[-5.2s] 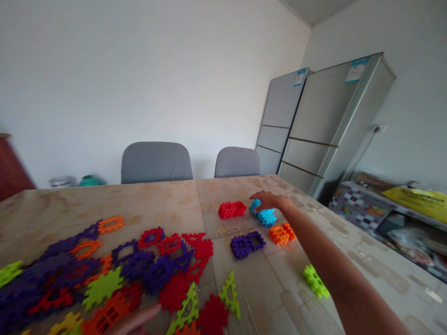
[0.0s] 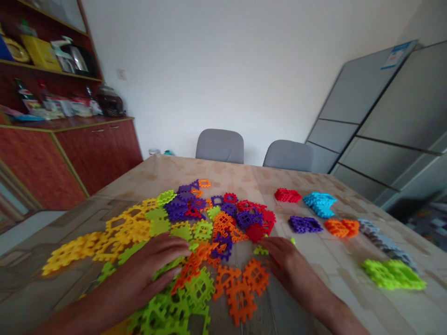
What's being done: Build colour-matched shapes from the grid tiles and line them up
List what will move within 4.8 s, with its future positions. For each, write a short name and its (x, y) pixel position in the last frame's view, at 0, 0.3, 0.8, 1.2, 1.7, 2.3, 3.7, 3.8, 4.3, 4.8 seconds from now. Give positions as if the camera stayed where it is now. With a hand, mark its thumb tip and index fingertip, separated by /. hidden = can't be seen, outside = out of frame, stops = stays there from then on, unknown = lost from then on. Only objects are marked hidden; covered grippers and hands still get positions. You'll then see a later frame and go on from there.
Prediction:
solid red square tile: (281, 258) (280, 260) (272, 267) (272, 270) (275, 273) (281, 263) hidden hidden hidden hidden
solid red square tile: (256, 233) (256, 233) (256, 233) (256, 233) (254, 235) (254, 237) (271, 288) stops
solid red square tile: hidden hidden hidden hidden hidden hidden hidden (272, 215) (263, 216) (259, 213)
lime green triangle tile: (261, 249) (261, 249) (261, 249) (261, 249) (261, 249) (261, 249) (231, 245) (229, 244) (228, 249) (228, 249)
left hand: (179, 269)/(192, 254) (215, 238)/(227, 227) (230, 236)/(247, 231) (218, 245)/(239, 236) (246, 244)/(255, 232) (249, 245)/(256, 233) (235, 277)/(239, 268) (232, 249)/(239, 247) (241, 208)/(241, 200) (250, 209)/(250, 201)
right hand: (266, 259)/(254, 246) (279, 263)/(270, 243) (267, 278)/(256, 244) (277, 285)/(263, 258) (281, 291)/(262, 253) (288, 281)/(271, 237) (277, 293)/(259, 245) (277, 252)/(263, 225) (268, 227)/(260, 207) (258, 221)/(260, 207)

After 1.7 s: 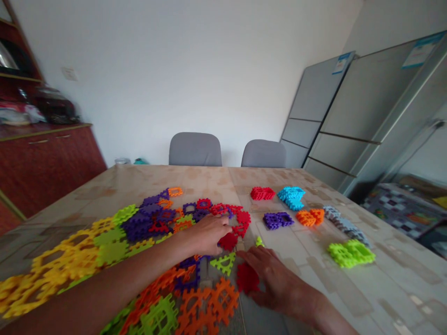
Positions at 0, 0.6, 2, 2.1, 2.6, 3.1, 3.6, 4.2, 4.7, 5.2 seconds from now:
solid red square tile: (247, 278) (254, 266) hidden hidden hidden hidden hidden hidden hidden hidden
solid red square tile: (228, 241) (228, 243) (244, 296) (244, 296) (244, 296) (244, 296) (244, 296) hidden hidden hidden
solid red square tile: hidden hidden hidden (244, 217) (238, 218) (234, 216) (245, 268) (244, 295) stops
red square frame tile: (204, 204) (204, 204) (204, 204) (204, 204) (204, 204) (204, 204) (205, 205) (208, 197) (203, 202) (186, 193)
lime green triangle tile: (224, 263) (224, 263) (202, 257) (200, 257) (200, 262) stops
left hand: (220, 252)/(230, 237) (224, 252)/(231, 239) (205, 293)/(211, 281) (203, 262)/(210, 257) (215, 213)/(215, 205) (225, 214)/(225, 205) (206, 212)/(215, 198) (208, 202)/(218, 189) (209, 204)/(212, 196) (191, 197)/(193, 184)
right hand: (255, 296)/(235, 259) (262, 284)/(244, 240) (250, 300)/(231, 251) (249, 256)/(235, 229) (243, 230)/(236, 209) (234, 224)/(236, 210) (250, 287)/(230, 238) (242, 242)/(231, 234) (237, 217)/(228, 217) (197, 208)/(197, 201)

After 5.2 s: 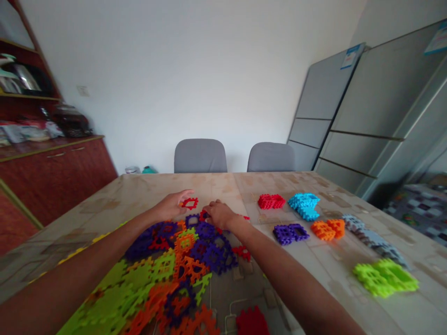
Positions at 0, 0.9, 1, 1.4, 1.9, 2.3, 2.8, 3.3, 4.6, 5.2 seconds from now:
red square frame tile: (189, 203) (219, 246) (225, 256) (254, 276) (257, 280) (243, 247) (244, 258) (262, 277) (262, 280) (259, 284)
red square frame tile: (206, 215) (258, 295) (257, 290) (259, 292) (259, 292) (259, 292) (260, 282) hidden hidden hidden
lime green triangle tile: hidden hidden hidden (273, 271) (275, 273) (282, 282) (284, 284) stops
left hand: (194, 208)/(196, 194) (210, 257)/(227, 231) (214, 265)/(237, 240) (250, 293)/(261, 254) (260, 309)/(266, 263) (246, 258)/(249, 227) (247, 270)/(249, 241) (271, 292)/(263, 255) outside/(262, 312) (214, 293)/(225, 263)
right hand: (200, 221)/(200, 212) (259, 276)/(249, 281) (264, 273)/(250, 277) (277, 283)/(268, 275) (285, 285)/(278, 272) (277, 286)/(264, 274) (265, 293)/(256, 261) (281, 270)/(270, 260) (255, 283)/(254, 251) (272, 310)/(248, 268)

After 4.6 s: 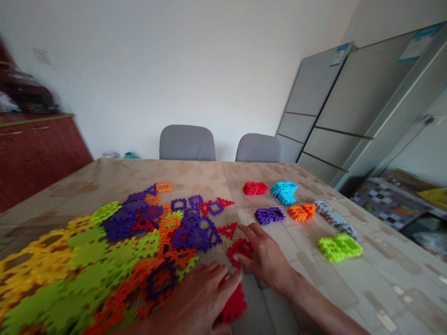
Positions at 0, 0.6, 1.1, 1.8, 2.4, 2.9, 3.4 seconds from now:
red square frame tile: (240, 252) (238, 255) (237, 257) (235, 258) (234, 260) hidden hidden
red lattice square tile: hidden hidden (165, 250) (163, 251) (176, 235) (230, 247) (239, 254)
left hand: (226, 329)/(239, 278) (197, 265)/(209, 240) (145, 285)/(144, 283) (144, 228)/(155, 217) (140, 234)/(150, 230) (132, 232)/(149, 229) (134, 231)/(148, 230)
right hand: (235, 255)/(236, 230) (248, 276)/(230, 244) (242, 274)/(229, 247) (173, 253)/(157, 255) (186, 235)/(173, 235) (235, 238)/(225, 235) (250, 246)/(238, 236)

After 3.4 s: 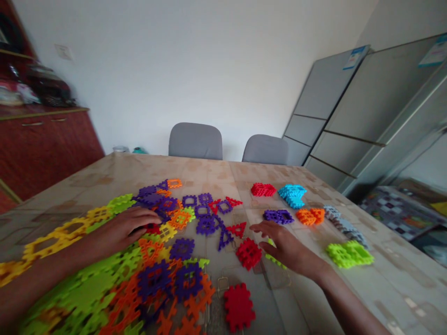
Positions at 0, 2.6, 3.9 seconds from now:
left hand: (148, 224)/(161, 224) (161, 299)/(180, 282) (87, 299)/(107, 285)
right hand: (260, 246)/(248, 236) (259, 270)/(235, 237) (256, 266)/(235, 240)

